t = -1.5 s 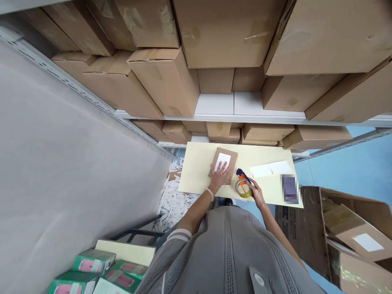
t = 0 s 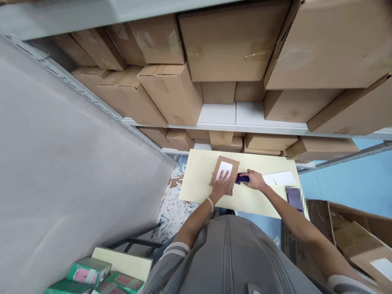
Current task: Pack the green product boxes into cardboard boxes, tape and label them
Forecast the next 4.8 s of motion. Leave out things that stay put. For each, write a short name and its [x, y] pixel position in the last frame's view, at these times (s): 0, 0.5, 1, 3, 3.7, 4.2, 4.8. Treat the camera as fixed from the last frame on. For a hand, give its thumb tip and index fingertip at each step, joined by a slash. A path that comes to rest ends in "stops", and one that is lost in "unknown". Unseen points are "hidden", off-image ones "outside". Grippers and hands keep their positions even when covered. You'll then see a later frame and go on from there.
orange and blue tape dispenser: [244, 178] [242, 180] hidden [266, 202] stops
left hand: [233, 196]/[233, 177] [232, 197]/[233, 178] [232, 197]/[232, 177] [214, 176]/[216, 174] [219, 188]/[227, 179] [211, 180]/[207, 174] [210, 175]/[212, 170]

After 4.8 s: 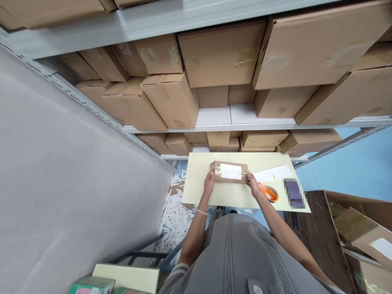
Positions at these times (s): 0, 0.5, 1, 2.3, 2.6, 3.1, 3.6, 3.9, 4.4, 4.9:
left hand: [212, 172]/[213, 168] [234, 181]/[237, 174] [211, 180]/[214, 182] [212, 174]/[212, 172] [211, 177]/[210, 173] [213, 178]/[208, 171] [269, 174]/[266, 168] [279, 173]/[268, 167] [270, 175]/[267, 168] [267, 170]/[266, 172]
right hand: [248, 172]/[244, 173] [240, 179]/[237, 181] [242, 172]/[245, 166] [244, 168]/[238, 170] [241, 169]/[238, 169] [268, 184]/[267, 182] [286, 181]/[285, 178] [283, 180]/[279, 174] [277, 173]/[274, 167] [275, 171]/[272, 167]

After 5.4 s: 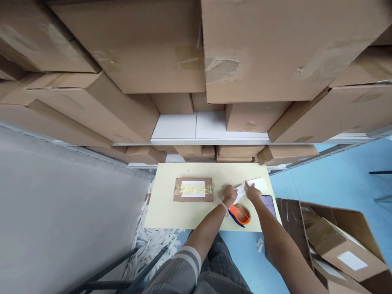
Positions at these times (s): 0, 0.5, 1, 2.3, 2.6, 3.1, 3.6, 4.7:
white shipping label: [240, 191] [202, 179] [179, 152] [191, 171] [190, 169] [193, 175] [185, 175] [102, 195]
left hand: [237, 190]/[235, 192] [187, 184]/[189, 194] [111, 200]/[144, 181] [143, 232]/[155, 217] [135, 244]/[148, 232] [136, 254]/[151, 240] [114, 240]/[127, 231] outside
right hand: [247, 191]/[246, 182] [239, 184]/[246, 179] [149, 223]/[156, 198] [140, 246]/[149, 227] [137, 251]/[147, 234] [140, 252]/[149, 239] [149, 238]/[151, 236] [98, 215]/[105, 213]

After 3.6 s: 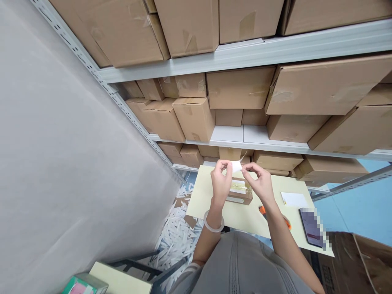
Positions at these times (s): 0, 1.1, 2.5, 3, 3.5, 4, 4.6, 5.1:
white shipping label: [236, 166] [180, 169] [207, 155] [266, 159] [260, 167] [242, 170] [235, 181] [235, 185]
left hand: [231, 164]/[232, 165] [166, 173]/[168, 174] [212, 160]/[212, 159] [277, 176]/[276, 166] [244, 169]/[240, 164] [230, 169]/[227, 170] [227, 178]/[225, 182] [225, 182]/[226, 183]
right hand: [243, 171]/[242, 172] [206, 164]/[206, 165] [217, 167]/[211, 156] [276, 169]/[274, 162] [273, 168]/[274, 163] [252, 168]/[256, 162] [244, 181]/[248, 182] [245, 185]/[245, 186]

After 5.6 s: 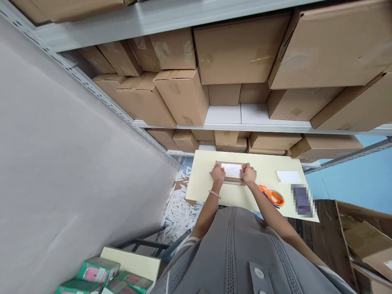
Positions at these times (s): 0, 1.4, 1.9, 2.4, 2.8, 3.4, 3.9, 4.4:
small cardboard shipping box: [233, 172] [233, 172] [231, 174] [230, 170] [254, 162] outside outside outside
white shipping label: [232, 170] [232, 170] [233, 172] [232, 169] [253, 162] [365, 219] outside outside
left hand: [223, 169]/[222, 167] [225, 173]/[224, 164] [219, 173]/[214, 168] [217, 168]/[215, 164] [232, 158]/[231, 152] [365, 237]/[353, 208] outside outside
right hand: [242, 170]/[242, 169] [235, 176]/[238, 167] [245, 177]/[252, 173] [246, 173]/[245, 170] [278, 173]/[273, 165] outside unknown

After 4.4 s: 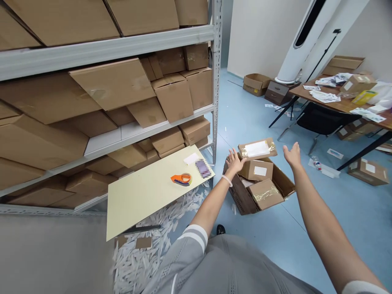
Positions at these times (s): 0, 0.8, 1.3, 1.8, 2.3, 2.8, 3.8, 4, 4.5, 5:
small cardboard shipping box: [257, 149] [236, 158] [236, 158] hidden hidden hidden hidden hidden hidden hidden
white shipping label: [257, 148] [232, 152] [232, 152] hidden hidden hidden hidden hidden hidden hidden
left hand: [246, 159]/[234, 149] [197, 208]/[195, 212] unknown
right hand: [281, 146]/[292, 142] [239, 192]/[240, 189] [206, 189]/[207, 183] [148, 226]/[149, 213] outside outside outside outside outside outside

